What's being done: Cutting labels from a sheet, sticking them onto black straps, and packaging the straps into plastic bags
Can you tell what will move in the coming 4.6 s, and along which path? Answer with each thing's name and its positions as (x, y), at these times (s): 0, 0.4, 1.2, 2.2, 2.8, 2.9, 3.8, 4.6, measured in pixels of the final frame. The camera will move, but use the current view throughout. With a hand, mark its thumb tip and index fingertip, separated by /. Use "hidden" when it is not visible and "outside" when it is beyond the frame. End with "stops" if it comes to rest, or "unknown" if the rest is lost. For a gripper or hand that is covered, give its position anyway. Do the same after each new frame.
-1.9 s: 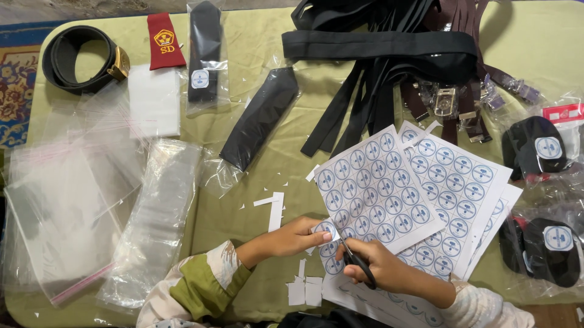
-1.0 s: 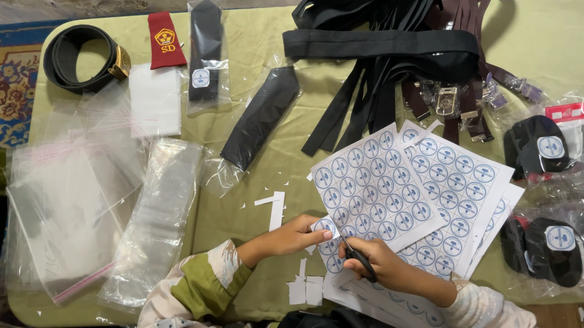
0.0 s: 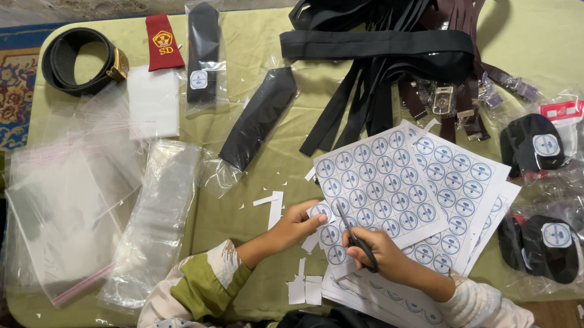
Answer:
black-handled scissors: (354, 239) (353, 250) (351, 253) (353, 251) (355, 248) (355, 248) (354, 240) (354, 249)
small blue-and-white logo label: (321, 213) (325, 234) (325, 235) (328, 231) (326, 225) (326, 225) (324, 212) (331, 223)
left hand: (326, 217)/(321, 225) (330, 234)/(311, 242) (333, 236)/(333, 250) (332, 230)/(313, 238) (328, 222)/(314, 234) (328, 222)/(315, 234) (322, 214)/(320, 209) (331, 224)/(322, 226)
right hand: (347, 250)/(346, 249) (349, 266)/(345, 258) (344, 270)/(341, 259) (346, 265)/(344, 257) (347, 263)/(346, 257) (347, 263)/(346, 258) (347, 254)/(345, 249) (344, 262)/(343, 252)

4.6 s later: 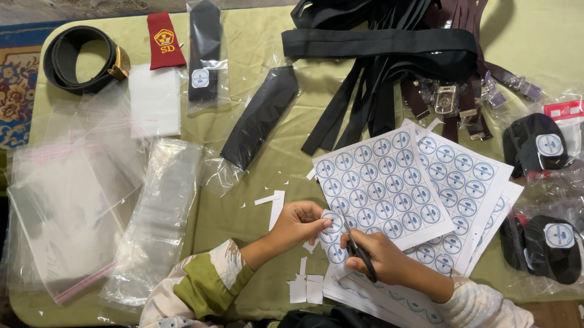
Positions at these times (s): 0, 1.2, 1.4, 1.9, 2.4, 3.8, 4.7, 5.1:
small blue-and-white logo label: (332, 222) (331, 218) (329, 216) (324, 213) (324, 210) (335, 221) (335, 221) (332, 217)
left hand: (332, 223)/(323, 226) (330, 219)/(321, 221) (329, 216)/(322, 218) (326, 212)/(322, 213) (327, 215)/(319, 212) (331, 222)/(322, 225) (332, 224)/(321, 226) (327, 216)/(321, 220)

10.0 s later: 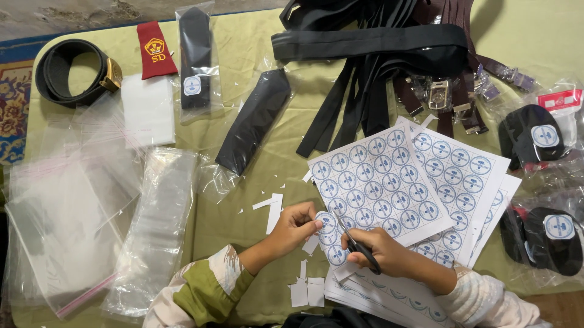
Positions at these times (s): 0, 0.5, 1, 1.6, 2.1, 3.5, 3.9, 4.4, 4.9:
black-handled scissors: (354, 244) (372, 219) (367, 202) stops
small blue-and-white logo label: (326, 222) (324, 214) (350, 242) (350, 231) (347, 221) hidden hidden (363, 190) (362, 183)
black tie in clear plastic bag: (253, 122) (253, 122) (253, 122) (256, 131) (283, 149) (264, 140) (272, 141) (276, 145) (281, 150)
left hand: (323, 221)/(312, 228) (321, 215)/(319, 219) (346, 248)/(342, 244) (261, 154)/(237, 135) (281, 159)/(271, 148) (279, 150)/(274, 136) (281, 156)/(279, 137) (290, 169)/(284, 149) (295, 182)/(297, 167)
right hand: (348, 257)/(346, 252) (367, 236)/(371, 207) (357, 248)/(353, 232) (361, 239)/(354, 232) (358, 227)/(357, 216) (357, 217)/(349, 197) (363, 207)/(362, 205) (372, 195)/(376, 187) (377, 189)/(377, 184)

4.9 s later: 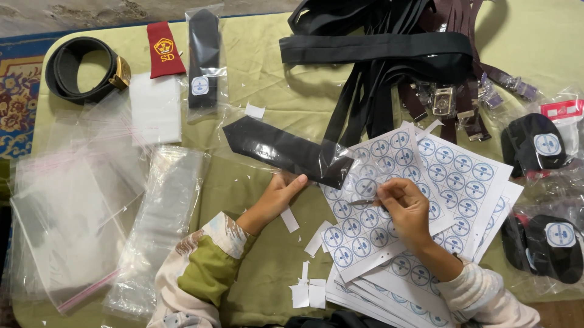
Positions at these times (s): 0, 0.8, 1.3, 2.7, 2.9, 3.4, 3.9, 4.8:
small blue-and-white logo label: (366, 187) (357, 189) (347, 178) (341, 178) (341, 179) (332, 171) (323, 170) (389, 198)
black tie in clear plastic bag: (287, 152) (291, 157) (288, 155) (298, 161) (300, 161) (293, 159) (280, 163) (367, 231)
left hand: (299, 185)/(301, 170) (303, 183)/(309, 189) (305, 186)/(312, 182) (309, 195)/(306, 170) (310, 195)/(314, 179) (309, 188)/(314, 174) (303, 186)/(308, 165) (313, 210)/(344, 198)
right hand: (381, 193)/(381, 189) (365, 210)/(354, 196) (370, 214)/(358, 186) (364, 225)/(357, 185) (361, 224)/(354, 182) (374, 205)/(366, 183) (380, 197)/(384, 185) (420, 186)/(410, 182)

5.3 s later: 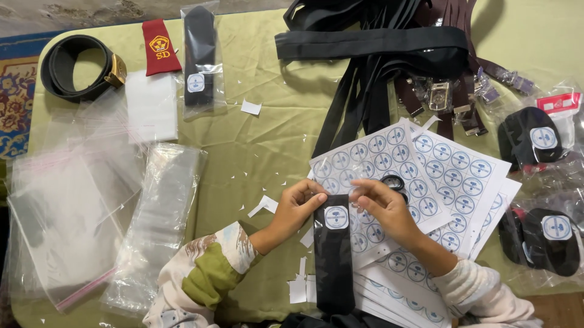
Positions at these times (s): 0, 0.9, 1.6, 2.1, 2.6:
small blue-and-white logo label: (337, 217) (344, 217) (350, 219) (361, 231) (407, 194)
black tie in clear plastic bag: (334, 253) (340, 251) (342, 254) (349, 261) (374, 217)
left hand: (326, 195)/(326, 191) (316, 192)/(320, 195) (320, 208)/(320, 175) (336, 233)/(339, 187) (311, 181)/(327, 178)
right hand: (360, 200)/(354, 185) (363, 197)/(359, 190) (367, 200)/(362, 193) (367, 214)/(355, 194) (418, 183)/(403, 188)

